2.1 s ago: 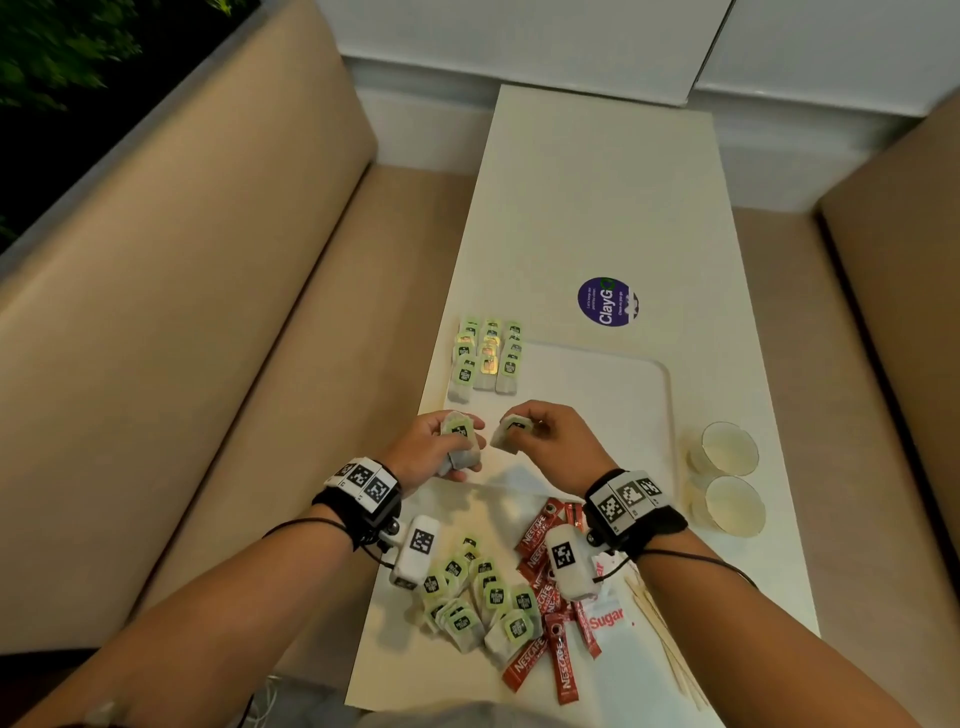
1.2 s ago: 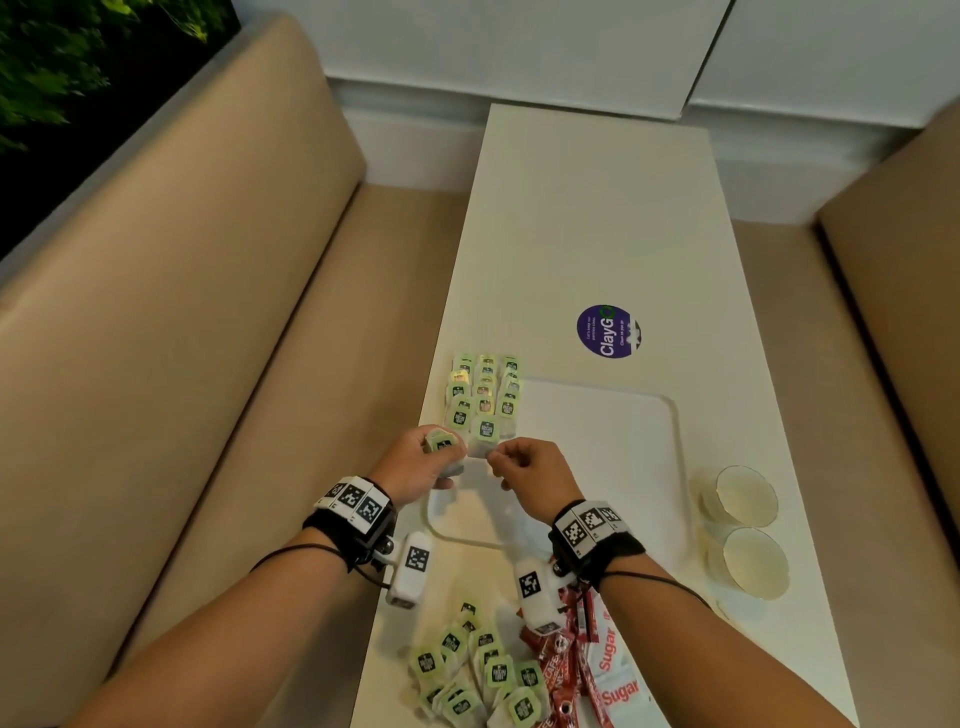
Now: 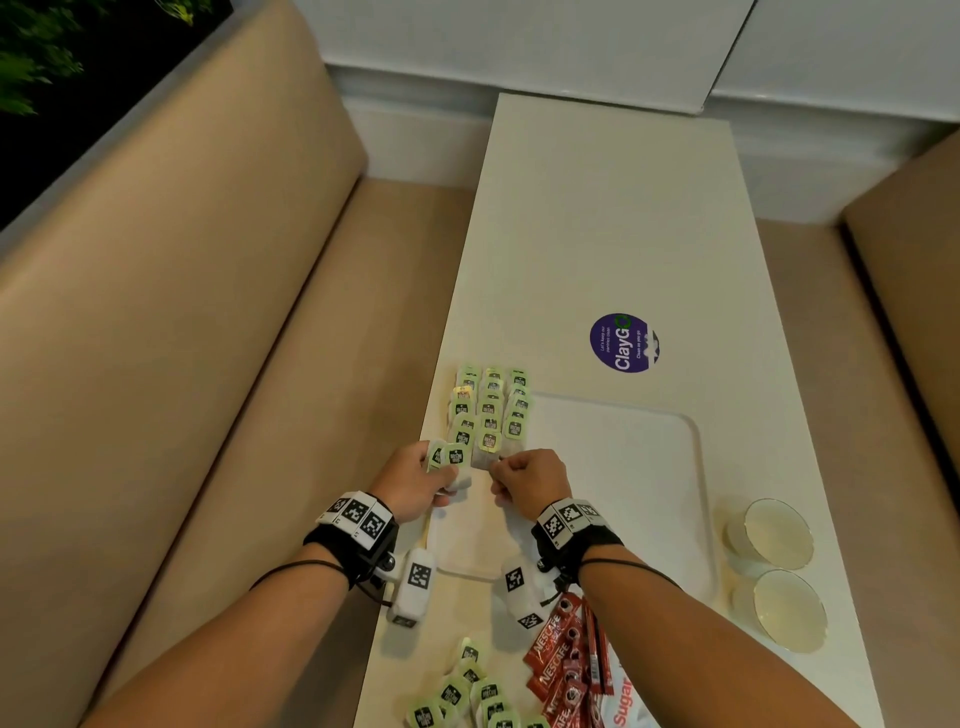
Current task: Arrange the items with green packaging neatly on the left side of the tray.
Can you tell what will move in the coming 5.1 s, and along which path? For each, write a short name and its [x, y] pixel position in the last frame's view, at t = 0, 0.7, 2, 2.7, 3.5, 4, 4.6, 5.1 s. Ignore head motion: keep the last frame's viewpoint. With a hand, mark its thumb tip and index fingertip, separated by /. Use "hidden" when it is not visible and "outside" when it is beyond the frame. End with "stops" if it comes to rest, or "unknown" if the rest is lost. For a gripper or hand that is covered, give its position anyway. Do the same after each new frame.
green-labelled packet: [458, 455] [469, 458] [515, 444] stops
green-labelled packet: [437, 458] [444, 456] [472, 462] [475, 456] [456, 455] stops
green-labelled packet: hidden hidden hidden hidden [411, 468] [450, 472] [488, 458] [483, 455]
left hand: [455, 466]/[457, 458] [466, 466]/[464, 457] [469, 469]/[478, 472] [469, 472]/[459, 478] [423, 489]/[429, 467] [454, 486]/[452, 490] [435, 507]/[452, 467] [451, 512]/[457, 476]
right hand: [498, 467]/[499, 492] [488, 469]/[494, 500] [523, 462]/[542, 461] [478, 470]/[487, 483] [464, 470]/[472, 498] [463, 478]/[462, 493] [492, 472]/[493, 494] [487, 468]/[491, 486]

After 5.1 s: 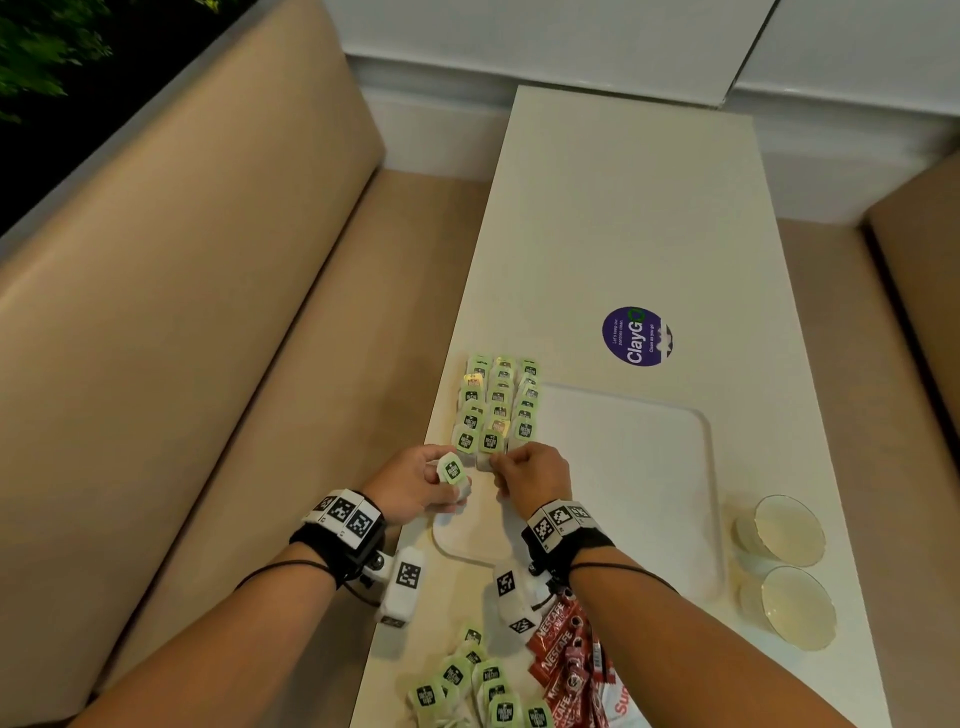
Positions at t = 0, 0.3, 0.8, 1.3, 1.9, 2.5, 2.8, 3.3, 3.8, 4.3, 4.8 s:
green-labelled packet: [451, 470] [465, 469] [490, 451] [523, 449] stops
green-labelled packet: hidden hidden hidden hidden hidden hidden hidden hidden [504, 699] [514, 631] [511, 548]
green-labelled packet: hidden hidden hidden hidden hidden hidden hidden hidden hidden [484, 601] [473, 540]
green-labelled packet: hidden hidden hidden hidden hidden hidden hidden hidden [483, 665] [489, 569] [485, 511]
left hand: [459, 496]/[465, 462] [464, 492]/[467, 443] [485, 463]/[480, 466] [456, 453]/[449, 446] [460, 445]/[450, 444] [466, 497]/[455, 499] [475, 601]/[460, 588] [470, 670]/[468, 630] [474, 675]/[457, 677] [484, 581]/[487, 590] [501, 559]/[502, 538]
right hand: [495, 455]/[499, 473] [482, 449]/[479, 455] [499, 464]/[497, 475] [530, 461]/[525, 473] [527, 464]/[517, 442] [516, 521]/[509, 507] [493, 624]/[491, 610] [494, 684]/[493, 662] [508, 687]/[510, 677] [518, 615]/[519, 619] [517, 534]/[510, 524]

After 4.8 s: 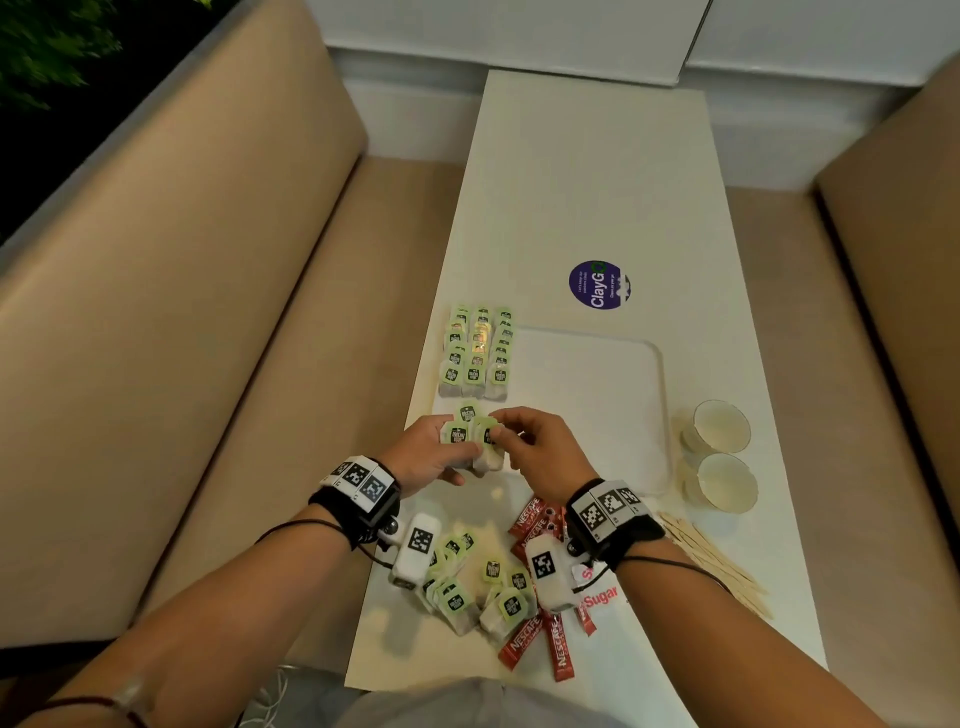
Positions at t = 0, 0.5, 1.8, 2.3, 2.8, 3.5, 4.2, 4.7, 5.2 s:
green-labelled packet: [489, 438] [471, 415] [449, 381] stops
green-labelled packet: [458, 435] [454, 411] [428, 395] [450, 397] [473, 386] stops
green-labelled packet: hidden [432, 416] [404, 402] [422, 401] [427, 399] [457, 397] [502, 393] [497, 388] [497, 385]
green-labelled packet: [466, 413] [431, 399] [400, 388] [422, 386] [428, 387] [448, 407] [449, 402] [447, 400] [465, 398]
left hand: [481, 448]/[482, 435] [460, 422]/[450, 410] [425, 408]/[426, 408] [446, 407]/[443, 403] [445, 404]/[446, 403] [466, 414]/[468, 415] [463, 412]/[466, 410] [451, 415]/[461, 405] [468, 417]/[471, 398]
right hand: [493, 427]/[488, 422] [478, 433]/[482, 445] [450, 398]/[455, 424] [456, 416]/[458, 422] [481, 405]/[478, 416] [470, 399]/[466, 410] [502, 403]/[513, 425] [497, 397]/[521, 401] [472, 398]/[472, 410]

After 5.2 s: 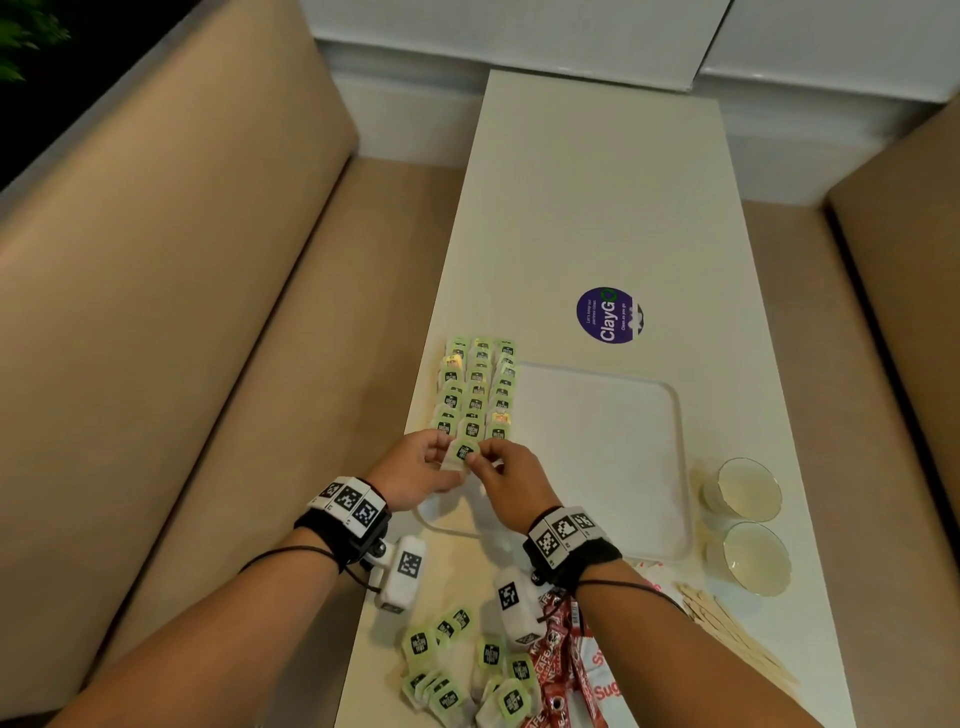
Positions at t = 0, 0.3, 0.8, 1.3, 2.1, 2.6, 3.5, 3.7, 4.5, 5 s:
green-labelled packet: [462, 452] [459, 440] [444, 446] stops
green-labelled packet: hidden hidden hidden hidden hidden hidden [459, 625] [459, 625] [466, 620] [451, 578]
green-labelled packet: hidden hidden hidden hidden hidden hidden hidden hidden [448, 621] [440, 588]
left hand: [466, 476]/[469, 454] [449, 455]/[450, 456] [422, 469]/[420, 457] [437, 447]/[423, 427] [446, 439]/[432, 398] [448, 436]/[435, 404] [457, 629]/[439, 605] [459, 646]/[443, 610] [453, 633]/[426, 626] [452, 596]/[419, 601]
right hand: [470, 454]/[470, 467] [457, 455]/[466, 469] [449, 464]/[451, 488] [485, 443]/[501, 439] [493, 422]/[509, 407] [499, 406]/[518, 382] [490, 628]/[498, 608] [487, 660]/[496, 630] [489, 672]/[497, 635] [496, 648]/[493, 635]

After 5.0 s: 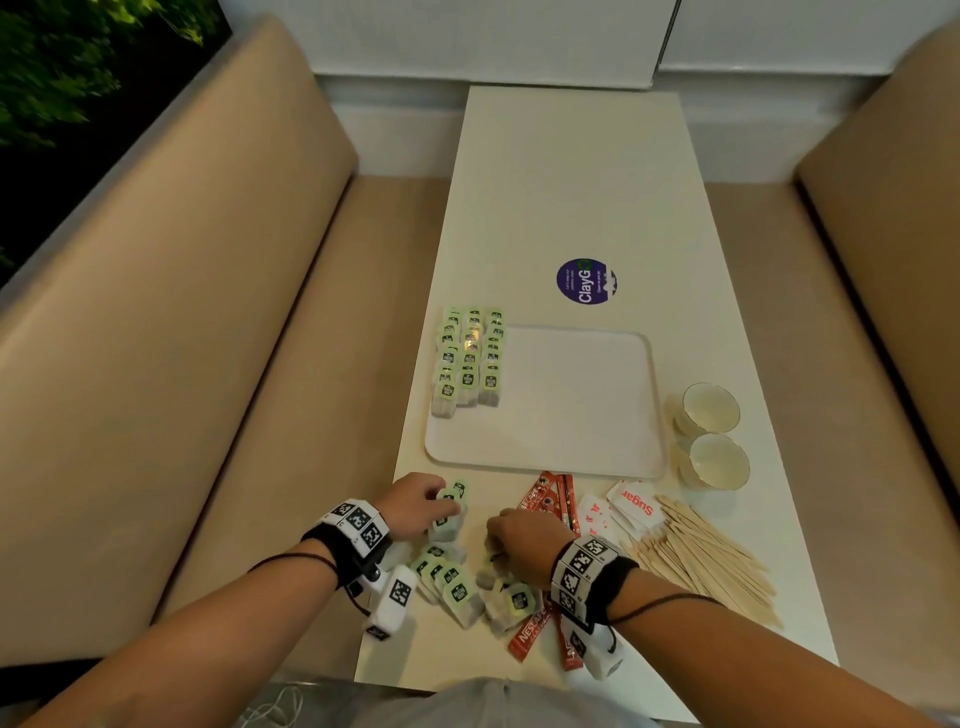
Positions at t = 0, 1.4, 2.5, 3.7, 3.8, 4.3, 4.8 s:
green-labelled packet: [495, 560] [464, 416] [464, 387] stops
green-labelled packet: [456, 491] [444, 410] [435, 397] [474, 401] [478, 400] [497, 396] [491, 392]
green-labelled packet: [447, 500] hidden [430, 404] hidden hidden [459, 397] [454, 400]
green-labelled packet: [441, 521] [431, 423] [426, 412] [440, 413] stops
left hand: [458, 508]/[430, 508] [460, 424]/[458, 423] [449, 413]/[453, 413] [466, 420]/[462, 407] [469, 417]/[469, 409] [466, 416]/[466, 408] [452, 406]/[457, 413]
right hand: [499, 551]/[497, 544] [468, 428]/[473, 435] [468, 404]/[478, 418] [477, 395]/[482, 403] [479, 394]/[481, 397] [503, 403]/[505, 415] [494, 398]/[502, 405]

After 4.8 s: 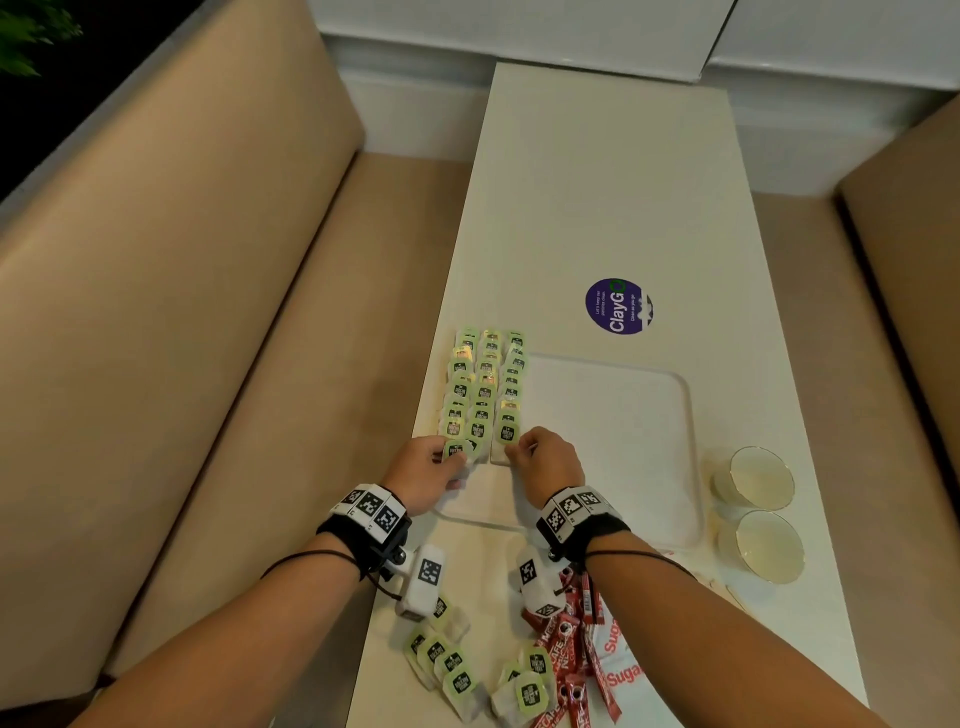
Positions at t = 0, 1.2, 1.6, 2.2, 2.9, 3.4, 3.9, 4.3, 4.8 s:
green-labelled packet: [451, 453] [433, 455] [418, 452] [419, 457] [452, 466] [475, 447] stops
left hand: [462, 454]/[467, 461] [446, 456]/[444, 450] [428, 454]/[432, 451] [420, 461]/[426, 447] [451, 465]/[460, 456] [451, 472]/[442, 457] [445, 487]/[443, 473] [448, 568]/[450, 553] [435, 625]/[448, 586]
right hand: [510, 444]/[518, 451] [463, 454]/[466, 464] [470, 457]/[468, 472] [458, 464]/[460, 483] [459, 481]/[462, 491] [483, 466]/[484, 485] [478, 470]/[489, 476] [484, 577]/[486, 563] [530, 675]/[512, 622]

